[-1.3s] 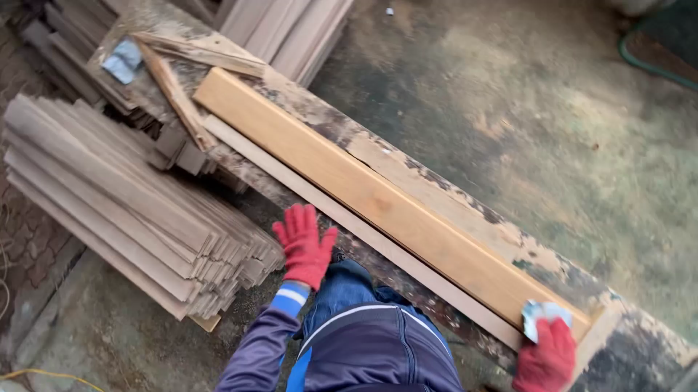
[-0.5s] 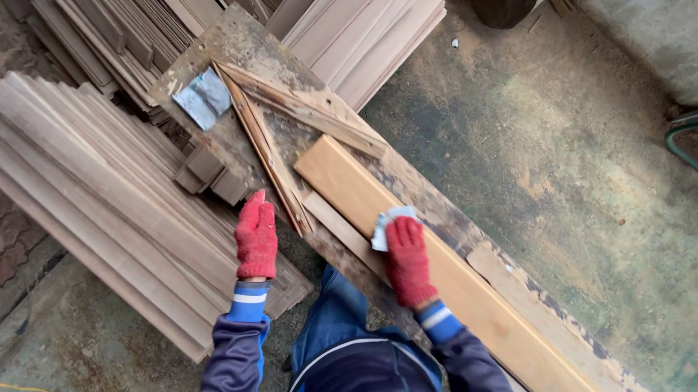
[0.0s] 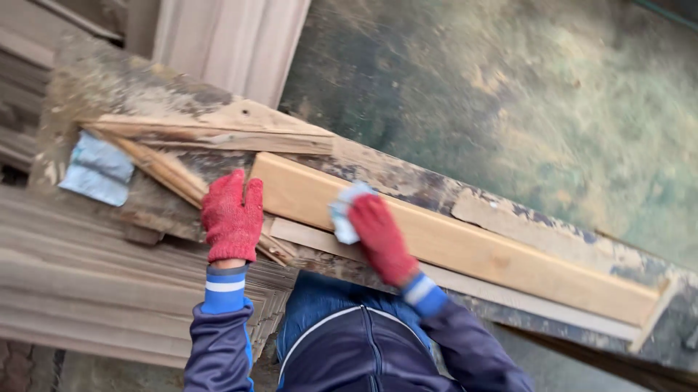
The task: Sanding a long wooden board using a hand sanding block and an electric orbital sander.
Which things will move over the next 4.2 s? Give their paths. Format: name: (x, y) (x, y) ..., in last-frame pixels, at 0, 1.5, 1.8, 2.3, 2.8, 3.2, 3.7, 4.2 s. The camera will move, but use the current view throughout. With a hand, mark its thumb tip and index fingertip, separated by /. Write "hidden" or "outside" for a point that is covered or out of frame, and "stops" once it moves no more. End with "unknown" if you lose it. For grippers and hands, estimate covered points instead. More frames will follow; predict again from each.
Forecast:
long light wooden board: (458, 246) (464, 240) (462, 263) (470, 277) (445, 274) (447, 265) (452, 267) (437, 262)
folded blue-white sandpaper: (350, 210) (284, 226) (422, 256) (310, 218) (326, 219) (389, 256) (302, 244) (314, 250)
left hand: (258, 179)/(243, 173) (251, 204)/(230, 200) (252, 215)/(236, 202) (290, 251)/(243, 209) (287, 249)/(236, 207) (278, 239)/(228, 198) (257, 201)/(242, 194) (243, 197)/(235, 202)
right hand: (357, 218)/(349, 209) (292, 231)/(280, 224) (418, 274)/(420, 254) (309, 228)/(304, 215) (325, 231)/(322, 221) (395, 264)/(384, 254) (305, 251)/(296, 244) (316, 260)/(312, 256)

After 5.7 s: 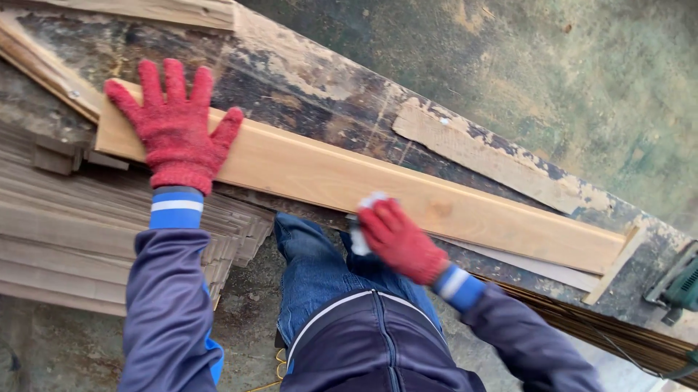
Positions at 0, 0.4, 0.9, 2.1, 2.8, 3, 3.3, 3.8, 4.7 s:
long light wooden board: (387, 194) (382, 184) (381, 148) (458, 165) (447, 159) (463, 179) (423, 196) (425, 205) (485, 180)
folded blue-white sandpaper: (368, 219) (422, 220) (430, 186) (584, 192) (485, 191) (556, 207) (497, 202) (477, 197) (124, 79)
left hand: (240, 112)/(201, 73) (227, 112)/(187, 70) (377, 118)/(361, 82) (458, 160)/(457, 122) (442, 143)/(452, 105) (286, 103)/(226, 88) (182, 129)/(170, 141) (150, 142)/(151, 144) (163, 155)/(140, 84)
right hand: (378, 239)/(362, 221) (437, 239)/(419, 220) (434, 193)/(427, 186) (575, 205)/(577, 192) (484, 211)/(491, 189) (551, 210)/(560, 200) (490, 210)/(491, 206) (466, 210)/(473, 200) (146, 124)/(116, 74)

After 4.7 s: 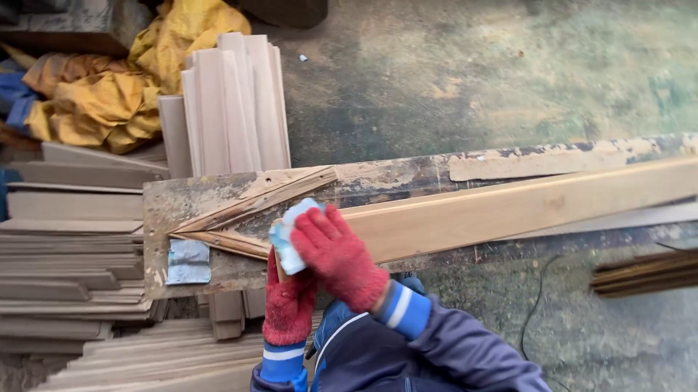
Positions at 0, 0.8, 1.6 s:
long light wooden board: (513, 209) (475, 200) (450, 205)
folded blue-white sandpaper: (293, 232) (373, 189) (486, 189)
left hand: (304, 275)/(279, 239) (286, 263)/(256, 230) (274, 269)/(240, 235)
right hand: (304, 253)/(292, 230) (370, 211)/(370, 187) (474, 210)/(474, 189)

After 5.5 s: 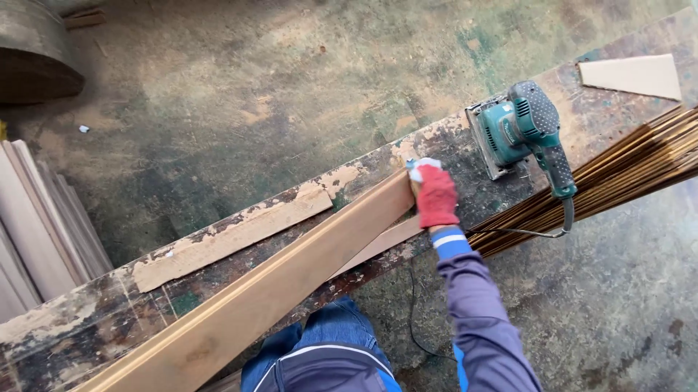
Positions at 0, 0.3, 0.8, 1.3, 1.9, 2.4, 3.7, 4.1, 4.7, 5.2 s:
long light wooden board: hidden hidden hidden (228, 336) (219, 357) outside outside (197, 356) (194, 361) (211, 355)
folded blue-white sandpaper: (422, 169) (373, 203) (374, 204) (364, 237) (167, 354) outside (174, 348) (192, 326) (280, 261) (311, 230)
right hand: (413, 173)/(412, 161) (369, 212)/(367, 198) (379, 218)/(386, 210) (366, 252)/(366, 243) (174, 356)/(168, 354) outside (182, 350)/(168, 349) (204, 321)/(195, 328) (295, 263)/(276, 260) (323, 231)/(311, 230)

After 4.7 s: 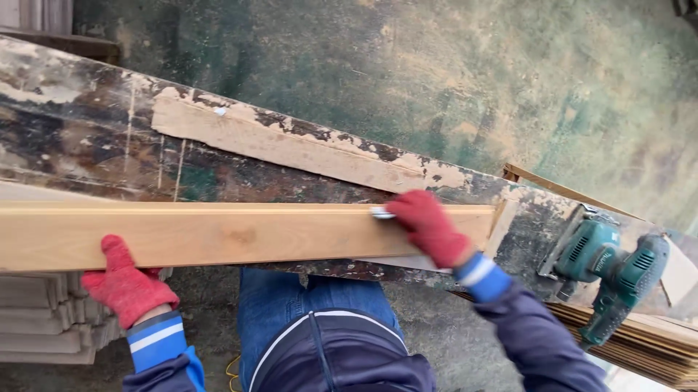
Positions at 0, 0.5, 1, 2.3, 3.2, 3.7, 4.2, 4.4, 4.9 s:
long light wooden board: (207, 234) (215, 234) (214, 234) (173, 253) (144, 251) (199, 229) (178, 226) (200, 224) (218, 230)
folded blue-white sandpaper: (383, 212) (424, 202) (474, 198) (246, 280) (32, 280) (204, 275) (301, 263) (318, 262) (406, 243)
left hand: (104, 237)/(99, 255) (110, 242)/(105, 261) (112, 241)/(110, 254) outside outside outside (113, 189)/(153, 166) (147, 191)/(177, 165) (211, 213)/(205, 189)
right hand: (395, 224)/(381, 209) (434, 212)/(426, 203) (491, 210)/(470, 192) (258, 286)/(245, 275) (31, 276)/(35, 278) (205, 273)/(200, 274) (304, 262)/(305, 263) (328, 266)/(328, 264) (409, 247)/(409, 240)

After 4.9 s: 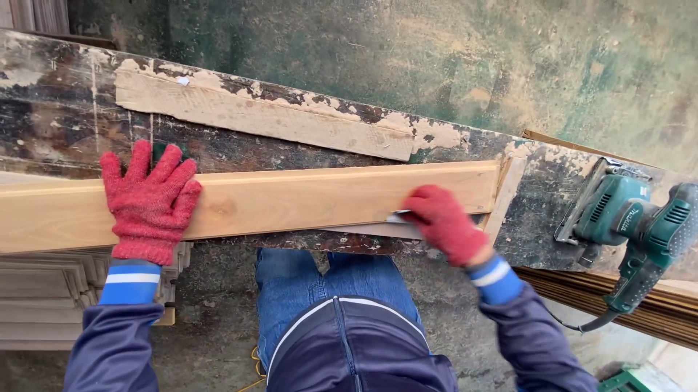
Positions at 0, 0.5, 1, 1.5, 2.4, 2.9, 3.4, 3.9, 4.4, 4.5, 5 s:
long light wooden board: (202, 206) (198, 197) (192, 186) (185, 176) (176, 176) (172, 178) (169, 179) (168, 181) (168, 178) (170, 177) (174, 177)
folded blue-white sandpaper: (399, 217) (486, 204) (378, 207) (302, 192) (331, 175) (329, 179) (285, 214) (334, 212) (310, 209) (255, 212) (409, 205)
left hand: (192, 188)/(186, 163) (194, 176)/(192, 150) (228, 170)/(219, 135) (226, 162)/(215, 129) (219, 160)/(208, 128) (217, 156)/(204, 124) (220, 164)/(210, 132) stops
right hand: (403, 221)/(403, 213) (490, 211)/(491, 201) (381, 198)/(392, 191) (308, 178)/(310, 177) (329, 169)/(335, 173) (325, 187)/(325, 173) (308, 221)/(293, 209) (336, 219)/(330, 209) (316, 214)/(310, 206) (278, 211)/(269, 206) (406, 209)/(405, 203)

